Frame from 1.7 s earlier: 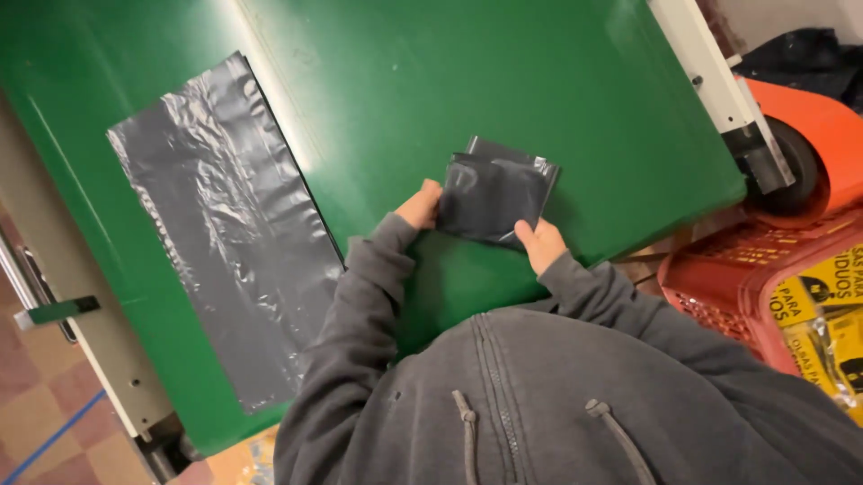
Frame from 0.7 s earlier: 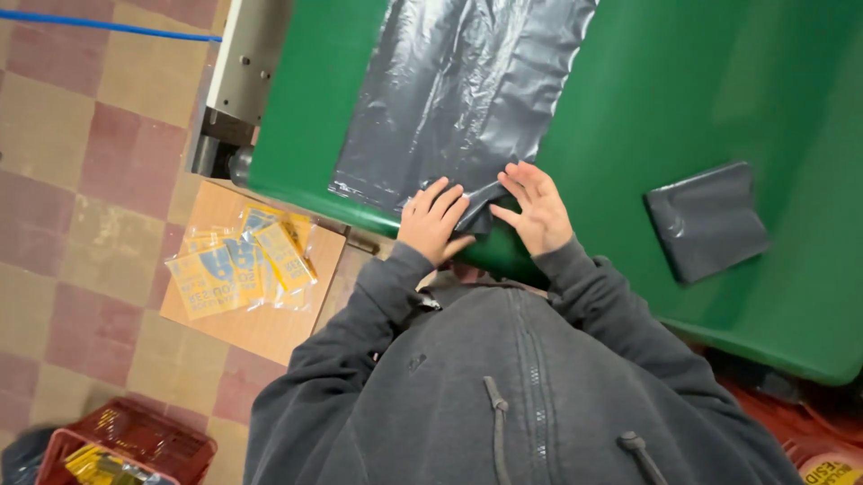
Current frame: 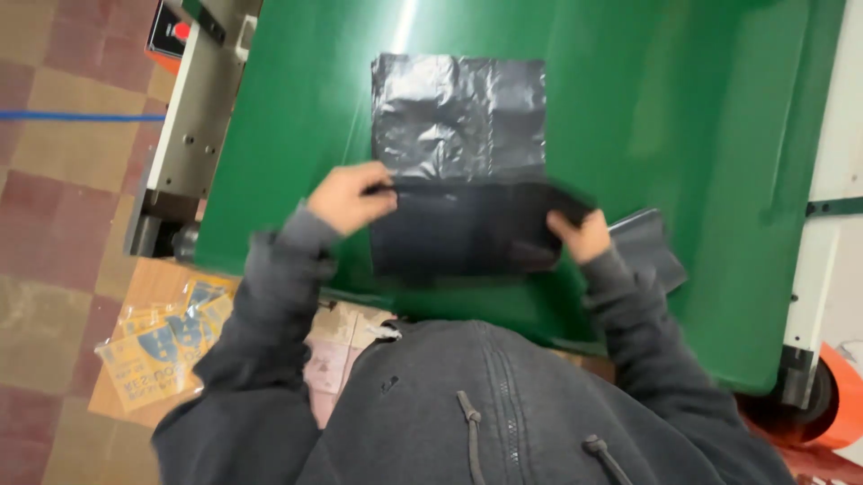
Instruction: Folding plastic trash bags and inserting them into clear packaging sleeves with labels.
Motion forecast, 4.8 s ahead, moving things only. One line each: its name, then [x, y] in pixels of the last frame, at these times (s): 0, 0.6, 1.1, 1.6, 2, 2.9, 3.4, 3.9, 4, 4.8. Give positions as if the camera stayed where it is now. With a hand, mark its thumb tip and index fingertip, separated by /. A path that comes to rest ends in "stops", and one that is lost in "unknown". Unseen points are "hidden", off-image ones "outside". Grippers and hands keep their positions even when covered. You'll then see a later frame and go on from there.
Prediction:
black plastic trash bag: [462, 195] [463, 151] [460, 197] [460, 215] [467, 216] [491, 233] [485, 244] [492, 239] [501, 233] [502, 314]
clear sleeve with yellow label: hidden hidden hidden hidden hidden hidden hidden [116, 399] [123, 394] [381, 223]
left hand: [395, 202]/[388, 189] [415, 82]/[392, 68] [354, 151]/[385, 153] [387, 196]/[374, 164] [459, 216]/[458, 180] [446, 223]/[465, 245] [448, 215]/[439, 213] [219, 363]/[213, 355] [183, 387]/[180, 379] [412, 255]/[405, 255]
right hand: [547, 216]/[551, 214] [514, 98]/[530, 79] [538, 200]/[533, 203] [522, 250]/[513, 249] [472, 262]/[474, 216] [492, 285]/[485, 280] [513, 247]/[529, 230] [498, 230]/[499, 219] [505, 224]/[507, 213] [530, 297]/[528, 288]

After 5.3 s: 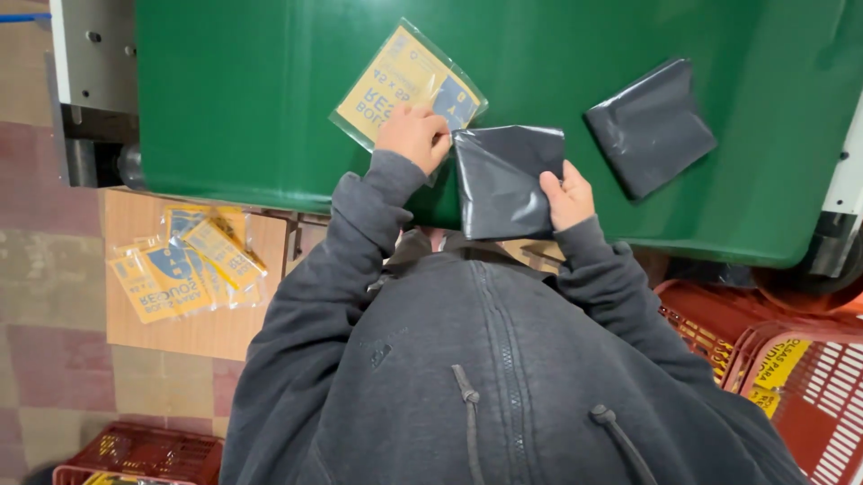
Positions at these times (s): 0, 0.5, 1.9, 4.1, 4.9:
black plastic trash bag: [651, 128] [651, 128] [651, 128] hidden [607, 235]
black plastic trash bag: [508, 182] [511, 189] [453, 185] [363, 203] [363, 203]
clear sleeve with yellow label: [409, 92] [413, 103] [402, 105] [363, 203] [363, 203]
clear sleeve with yellow label: [162, 279] [162, 279] [162, 279] [127, 325] [507, 113]
left hand: [448, 138]/[441, 135] [455, 150]/[437, 137] [435, 156]/[432, 152] [108, 340]/[107, 338] [543, 174]/[536, 166]
right hand: [547, 173]/[544, 164] [543, 179]/[541, 169] [475, 142]/[485, 142] unknown

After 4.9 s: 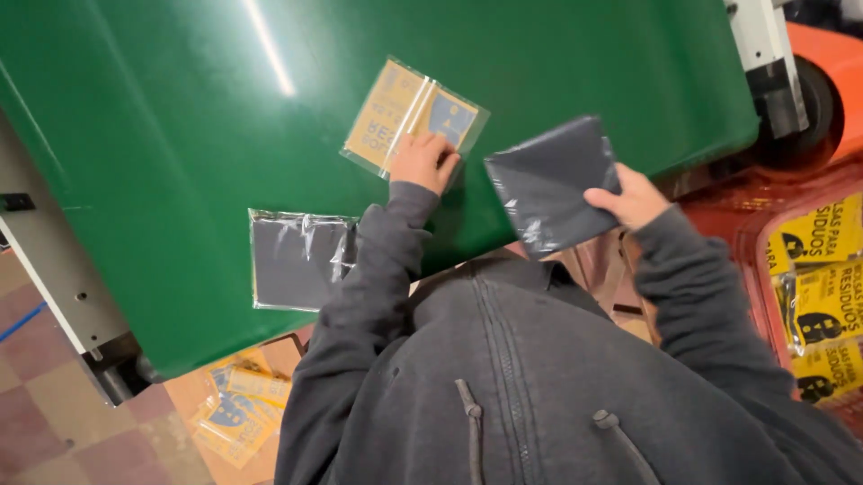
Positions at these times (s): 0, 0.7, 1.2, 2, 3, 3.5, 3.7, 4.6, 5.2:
black plastic trash bag: [553, 185] [470, 211] [463, 207] [465, 213] [296, 188] [314, 185] [315, 176] [518, 248] hidden
black plastic trash bag: [303, 260] [303, 260] [303, 260] [303, 260] hidden hidden hidden [474, 179] hidden
clear sleeve with yellow label: [303, 260] [303, 260] [303, 260] [303, 260] hidden hidden hidden [467, 167] [650, 166]
clear sleeve with yellow label: [413, 121] [417, 124] [422, 130] [438, 176] [293, 189] [312, 185] [314, 177] [469, 214] hidden
left hand: [458, 161]/[448, 157] [461, 152]/[462, 144] [458, 160]/[461, 149] [433, 248]/[424, 256] [345, 246]/[335, 250] [371, 233]/[356, 242] [382, 230]/[356, 236] [469, 188]/[465, 179] [638, 233]/[660, 225]
right hand: [581, 196]/[587, 177] [484, 214]/[480, 187] [475, 186]/[470, 157] [507, 195]/[506, 194] [370, 158]/[374, 154] [385, 164]/[403, 160] [382, 147]/[397, 146] [770, 265]/[731, 263] [688, 174]/[720, 160]

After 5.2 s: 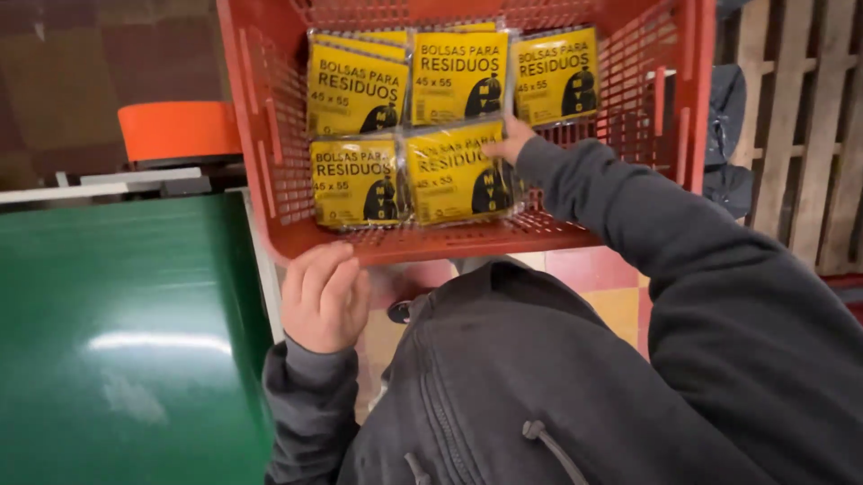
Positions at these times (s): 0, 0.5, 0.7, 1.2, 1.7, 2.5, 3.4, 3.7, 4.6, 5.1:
clear sleeve with yellow label: [458, 172] [520, 213] [520, 213] hidden hidden hidden hidden hidden hidden hidden
black plastic trash bag: hidden hidden hidden hidden outside outside [126, 265] [151, 239] [169, 235] [203, 224]
left hand: [365, 273]/[356, 263] [463, 352]/[454, 331] [434, 321]/[419, 312] outside outside/[183, 410] [381, 372]/[340, 336] [181, 302]/[186, 297] [149, 281]/[149, 284] [211, 311]/[187, 316] [293, 289]/[247, 283]
right hand: [474, 156]/[486, 125] [410, 348]/[379, 325] [413, 324]/[378, 318] [229, 414]/[220, 419] [155, 475]/[147, 455] [340, 347]/[340, 328] [202, 157]/[193, 147] [175, 164]/[157, 151] [275, 206]/[260, 197] [250, 223]/[220, 175]

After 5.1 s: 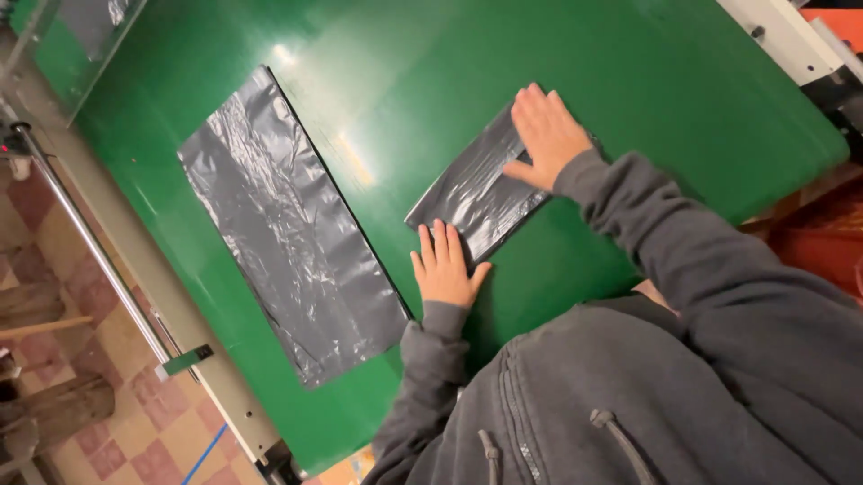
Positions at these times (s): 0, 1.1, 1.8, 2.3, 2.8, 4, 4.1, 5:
black plastic trash bag: [492, 182] [516, 206] stops
black plastic trash bag: [293, 226] [276, 323] [327, 340] [332, 251] [328, 244] [354, 276] [367, 265] [401, 258]
left hand: [491, 263]/[452, 230] [409, 381]/[351, 347] [401, 418]/[398, 408] [247, 267]/[247, 263] [249, 244]/[222, 242] [379, 331]/[347, 310] [374, 326]/[363, 321] [350, 262]/[372, 278]
right hand: [497, 183]/[501, 121] [432, 344]/[418, 321] [465, 361]/[460, 360] [342, 175]/[334, 161] [339, 164]/[337, 147] [379, 256]/[366, 212] [385, 303]/[356, 265] [441, 251]/[441, 249]

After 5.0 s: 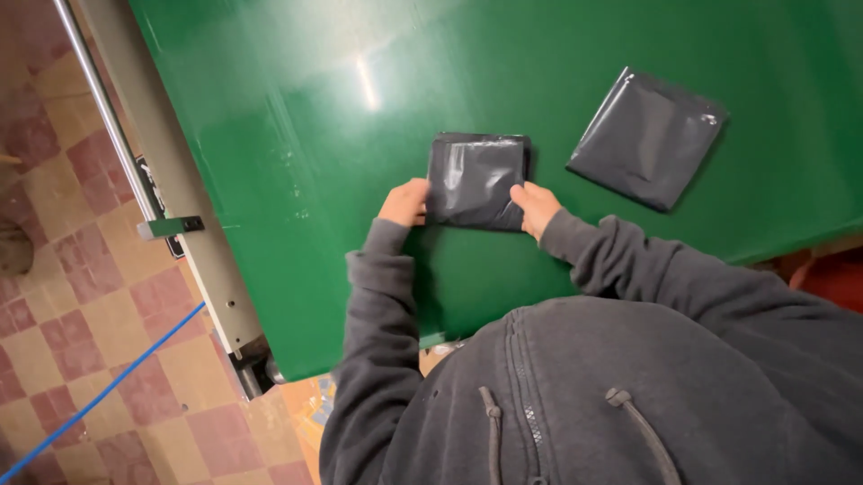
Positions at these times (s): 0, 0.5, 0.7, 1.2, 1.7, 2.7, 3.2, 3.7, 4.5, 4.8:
black plastic trash bag: [477, 181] [471, 250] [458, 225] [490, 189] [510, 213] [538, 230] [522, 242] [498, 238] [478, 292] [470, 266]
clear sleeve with yellow label: hidden hidden hidden [361, 387] [364, 321] [396, 238] [395, 223] [399, 214] [403, 243] [373, 257]
left hand: [414, 176]/[431, 200] [447, 254]/[435, 257] [406, 317]/[397, 317] [373, 392]/[366, 409] [387, 342]/[377, 358] [365, 241]/[368, 236] [404, 242]/[391, 234] [434, 237]/[423, 237] [439, 246]/[437, 238] [419, 259]/[414, 255]
right hand: [510, 189]/[506, 189] [471, 229]/[463, 210] [461, 198]/[459, 184] [493, 179]/[497, 153] [522, 199]/[524, 176] [550, 219]/[548, 196] [542, 226]/[532, 204] [517, 225]/[519, 216] [468, 265]/[455, 245] [454, 238]/[456, 226]

